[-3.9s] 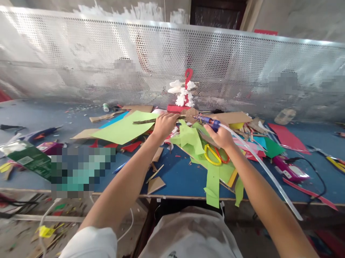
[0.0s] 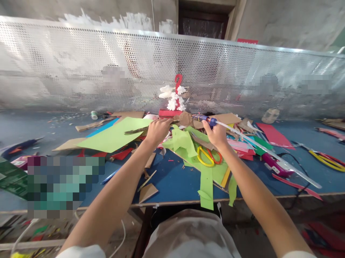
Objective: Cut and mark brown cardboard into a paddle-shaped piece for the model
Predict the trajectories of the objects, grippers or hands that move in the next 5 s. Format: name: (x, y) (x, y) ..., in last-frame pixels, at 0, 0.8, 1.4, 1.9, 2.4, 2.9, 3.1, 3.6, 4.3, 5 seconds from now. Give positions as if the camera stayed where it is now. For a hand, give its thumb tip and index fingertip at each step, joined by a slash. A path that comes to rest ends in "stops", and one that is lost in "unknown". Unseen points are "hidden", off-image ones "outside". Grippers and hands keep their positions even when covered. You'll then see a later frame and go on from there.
right hand: (203, 121)/(205, 126) (202, 122)/(205, 124) (198, 124)/(205, 128) (215, 116)/(213, 114) (222, 114)/(211, 109) (204, 119)/(203, 128) (203, 121)/(201, 128) (202, 122)/(204, 126) (198, 125)/(202, 128) (200, 123)/(206, 127)

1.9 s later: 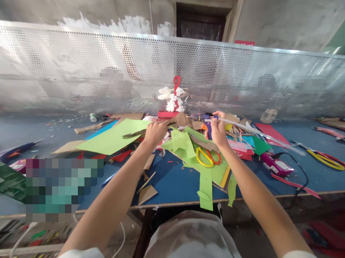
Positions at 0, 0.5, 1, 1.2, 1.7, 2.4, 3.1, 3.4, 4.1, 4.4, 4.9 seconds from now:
blue hot glue gun with long glue stick: (209, 121) (209, 121) (210, 121) (207, 122) (207, 123) (204, 126) (206, 125) (206, 125) (205, 127) (206, 125) (204, 127)
right hand: (213, 116)/(211, 115) (220, 114)/(209, 110) (202, 120)/(202, 129) (201, 122)/(199, 129) (200, 123)/(203, 127) (196, 126)/(200, 129) (198, 124)/(205, 128) (198, 124)/(205, 128) (197, 126)/(203, 128) (198, 124)/(205, 127) (195, 127)/(204, 130)

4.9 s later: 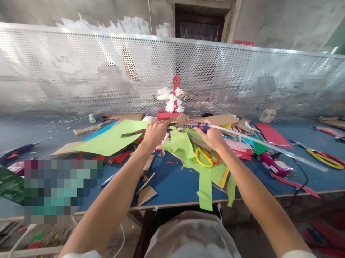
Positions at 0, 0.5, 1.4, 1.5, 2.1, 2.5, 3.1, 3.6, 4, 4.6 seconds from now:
brown cardboard paddle-shaped piece with hexagonal ends: (172, 124) (173, 124) (167, 122) (167, 122) (162, 120) (162, 119) (167, 120) (160, 117) (163, 121) (164, 121)
blue hot glue gun with long glue stick: (203, 127) (206, 124) (212, 121) (211, 121) (209, 123) (202, 128) (193, 129) (195, 129) (203, 135) (203, 134)
left hand: (166, 127)/(170, 124) (167, 127)/(171, 124) (163, 127)/(165, 121) (162, 126)/(166, 121) (158, 123)/(162, 119) (158, 122)/(161, 118) (163, 123)/(166, 119) (158, 120)/(159, 115) (160, 123)/(163, 119) (161, 123)/(163, 119)
right hand: (194, 127)/(203, 130) (199, 123)/(205, 125) (224, 113)/(207, 122) unknown

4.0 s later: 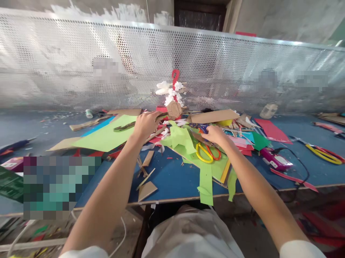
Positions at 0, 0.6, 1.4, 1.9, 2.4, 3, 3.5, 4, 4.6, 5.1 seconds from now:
brown cardboard paddle-shaped piece with hexagonal ends: (163, 116) (163, 117) (164, 117) (163, 117) (165, 117) (167, 118) (169, 119) (173, 120) (177, 122) (177, 122)
blue hot glue gun with long glue stick: (204, 130) (204, 130) (207, 129) (212, 133) stops
light green paper hexagon: hidden hidden hidden hidden hidden (199, 130) (201, 119) (196, 119) (193, 122) (196, 121)
left hand: (160, 118)/(162, 114) (161, 119)/(163, 114) (162, 119)/(163, 115) (161, 119)/(162, 114) (162, 120)/(164, 115) (163, 121)/(166, 116) (165, 123)/(168, 117) (167, 123)/(171, 118) (169, 123)/(175, 120) (170, 123)/(174, 120)
right hand: (202, 135)/(206, 137) (202, 134)/(205, 135) (203, 131)/(205, 129) (192, 138)/(191, 133) (215, 143)/(214, 145) (205, 129)/(204, 126) (202, 123)/(204, 120) (198, 121)/(201, 121) (196, 122)/(199, 121) (202, 120)/(200, 120)

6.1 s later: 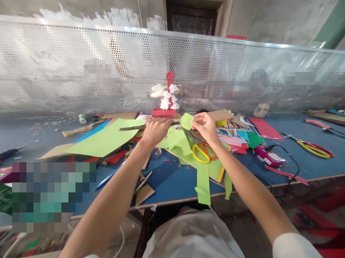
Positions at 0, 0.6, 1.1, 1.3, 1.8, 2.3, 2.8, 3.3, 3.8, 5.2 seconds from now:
right hand: (189, 120)/(196, 118) (189, 122)/(196, 119) (189, 120)/(193, 119) (189, 120)/(194, 119) (188, 121)/(193, 120) (189, 121)/(192, 121) (190, 122)/(190, 120) (183, 129)/(189, 121) (191, 118)/(193, 123) (192, 118)/(191, 121)

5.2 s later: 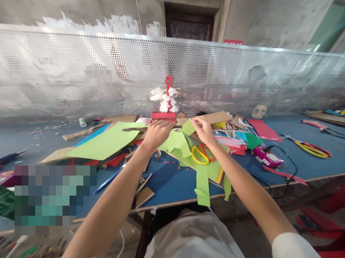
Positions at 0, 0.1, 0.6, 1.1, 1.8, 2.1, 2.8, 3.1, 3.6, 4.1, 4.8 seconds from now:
brown cardboard paddle-shaped piece with hexagonal ends: (177, 127) (176, 126) (171, 124) (182, 123) (170, 124) (165, 123) (162, 124) stops
blue hot glue gun with long glue stick: hidden hidden hidden (203, 134) (203, 134) (203, 134) (203, 124) (206, 116) (206, 119) (207, 120) (204, 123)
light green paper hexagon: (189, 128) (186, 126) (183, 123) (133, 120) hidden hidden hidden hidden hidden hidden hidden
left hand: (170, 127)/(175, 125) (168, 126)/(173, 124) (164, 124)/(171, 121) (170, 129)/(177, 122) (167, 128)/(166, 124) (162, 127)/(163, 123) (158, 126)/(161, 120) (158, 127)/(162, 122) (159, 128)/(161, 122) stops
right hand: (191, 120)/(190, 123) (189, 122)/(189, 121) (192, 120)/(194, 117) (195, 121)/(199, 122) (195, 122)/(198, 121) (201, 130)/(208, 136) (202, 126)/(204, 132) (203, 118)/(205, 119) (200, 121)/(199, 125) (200, 122)/(204, 125) (198, 126)/(203, 128)

